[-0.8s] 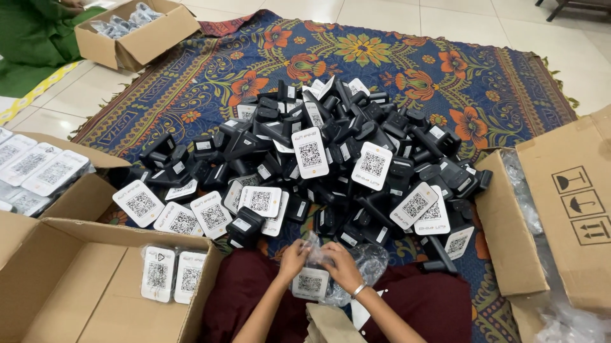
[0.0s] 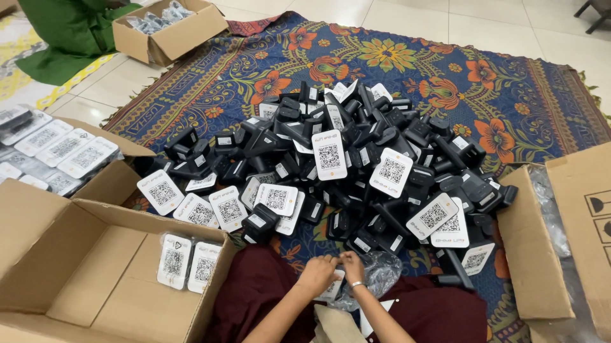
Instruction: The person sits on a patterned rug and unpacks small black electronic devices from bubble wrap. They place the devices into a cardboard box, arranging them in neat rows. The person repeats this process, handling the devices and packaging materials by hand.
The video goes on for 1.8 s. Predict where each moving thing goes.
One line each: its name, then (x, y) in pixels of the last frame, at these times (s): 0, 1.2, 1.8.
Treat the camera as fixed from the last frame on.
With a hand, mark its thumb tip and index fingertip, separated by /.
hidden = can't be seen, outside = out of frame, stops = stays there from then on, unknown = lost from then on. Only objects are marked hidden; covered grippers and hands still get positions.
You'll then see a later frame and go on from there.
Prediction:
QR code device in clear plastic wrap: (330, 285) (134, 249) (143, 254)
left hand: (338, 277)/(334, 261) (102, 273)/(110, 264) (120, 271)/(122, 276)
right hand: (338, 255)/(339, 255) (166, 296)/(153, 266) (191, 298)/(168, 271)

